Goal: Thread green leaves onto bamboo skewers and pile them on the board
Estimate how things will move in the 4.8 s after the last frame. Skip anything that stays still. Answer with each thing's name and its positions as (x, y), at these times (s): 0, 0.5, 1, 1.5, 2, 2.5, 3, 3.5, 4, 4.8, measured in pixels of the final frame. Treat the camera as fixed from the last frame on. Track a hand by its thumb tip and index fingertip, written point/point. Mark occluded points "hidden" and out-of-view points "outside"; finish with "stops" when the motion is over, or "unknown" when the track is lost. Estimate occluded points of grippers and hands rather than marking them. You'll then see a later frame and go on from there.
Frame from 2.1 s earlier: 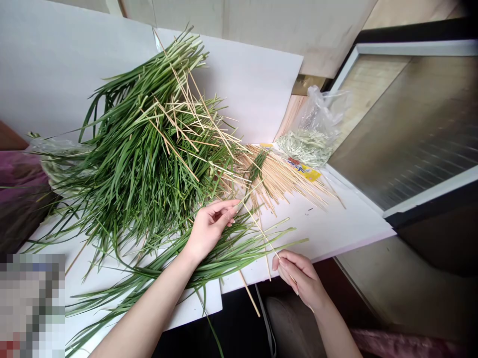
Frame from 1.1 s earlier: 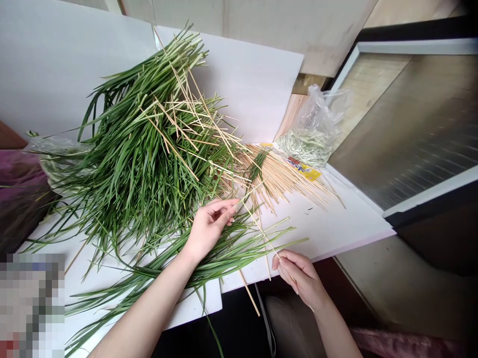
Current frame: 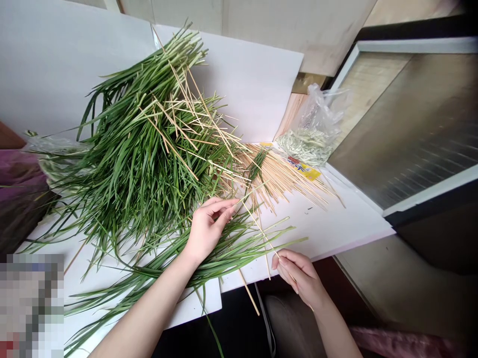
green chive leaf: (240, 204) (241, 204) (251, 214) (253, 216) hidden hidden hidden hidden hidden hidden
green chive leaf: hidden hidden hidden hidden hidden hidden (238, 217) (237, 208) (233, 200) (236, 203)
left hand: (236, 208)/(240, 203) (236, 208)/(240, 203) (247, 221)/(255, 218) (248, 223)/(256, 223) (236, 226)/(238, 224) (239, 228)/(241, 226) (233, 222)/(236, 216) (239, 211)/(242, 210) (231, 202)/(238, 201) (237, 212)/(233, 207)

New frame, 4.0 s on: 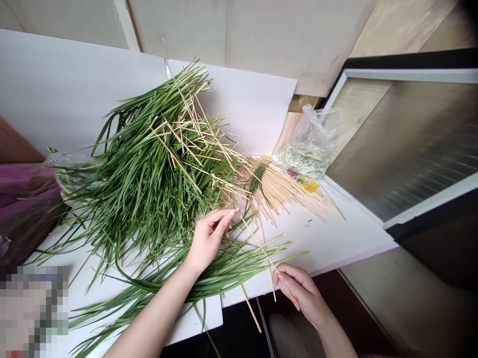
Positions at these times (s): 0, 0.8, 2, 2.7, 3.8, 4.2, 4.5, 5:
green chive leaf: (235, 213) (237, 216) (238, 217) (239, 219) (240, 225) (255, 243) hidden hidden
left hand: (233, 215)/(240, 213) (238, 224)/(235, 220) (239, 223)/(237, 219) (237, 223)/(238, 222) (238, 225)/(239, 231) (254, 247)/(258, 251) (245, 235)/(252, 235) (242, 245)/(243, 242)

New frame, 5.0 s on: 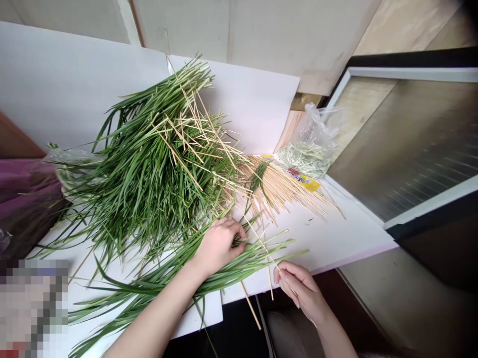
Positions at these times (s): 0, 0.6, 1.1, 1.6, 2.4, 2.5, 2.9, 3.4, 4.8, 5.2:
green chive leaf: hidden hidden (241, 228) (238, 213) (240, 214) stops
left hand: (243, 242)/(244, 240) (240, 233)/(242, 228) (238, 239)/(240, 237) (238, 219)/(235, 219) (241, 219)/(241, 214) (240, 219)/(241, 215) (241, 219)/(242, 215) (241, 218)/(243, 216) (242, 220)/(244, 220) (245, 225)/(248, 226)

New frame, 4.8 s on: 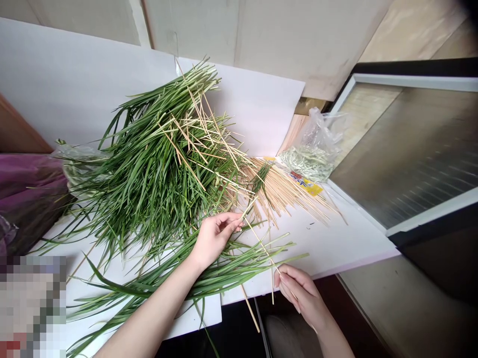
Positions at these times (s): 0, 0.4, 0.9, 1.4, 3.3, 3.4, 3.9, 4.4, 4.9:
bamboo skewer: (272, 261) (273, 261) (274, 261) (273, 218) hidden hidden hidden hidden hidden
bamboo skewer: hidden hidden hidden hidden hidden hidden (292, 189) (301, 201) (332, 237)
green chive leaf: (243, 216) (244, 218) (257, 238) hidden hidden hidden hidden hidden hidden
left hand: (245, 221)/(246, 221) (248, 226)/(250, 227) (255, 240)/(260, 240) (161, 167)/(175, 165) unknown
right hand: (280, 270)/(276, 289) (280, 269)/(275, 289) (279, 268)/(274, 285) (287, 235)/(271, 249) (279, 197)/(281, 195) (276, 200)/(278, 197) (294, 200)/(299, 202) (309, 209)/(308, 215) (359, 247)/(347, 260)

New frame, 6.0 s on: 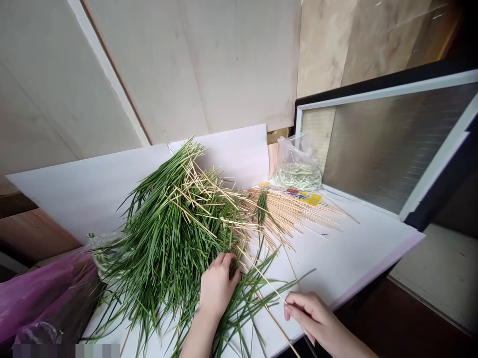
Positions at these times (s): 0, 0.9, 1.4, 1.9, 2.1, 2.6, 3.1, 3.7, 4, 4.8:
green chive leaf: hidden (230, 254) (234, 255) (234, 254) (234, 255) (234, 256) (236, 257) (237, 258) (237, 260) (266, 279)
left hand: (234, 268)/(236, 263) (234, 258)/(236, 254) (236, 259)/(238, 254) (235, 259)/(236, 250) (236, 259)/(237, 253) (237, 261)/(238, 258) (239, 261)/(241, 262) (240, 263)/(242, 266) (240, 264)/(242, 267) (267, 285)/(273, 289)
right hand: (282, 303)/(290, 323) (285, 305)/(295, 328) (286, 303)/(295, 327) (288, 302)/(296, 327) (287, 302)/(296, 327) (287, 302)/(297, 327) (287, 302)/(297, 327) (287, 303)/(298, 328) (287, 303)/(298, 328) (287, 297)/(297, 321)

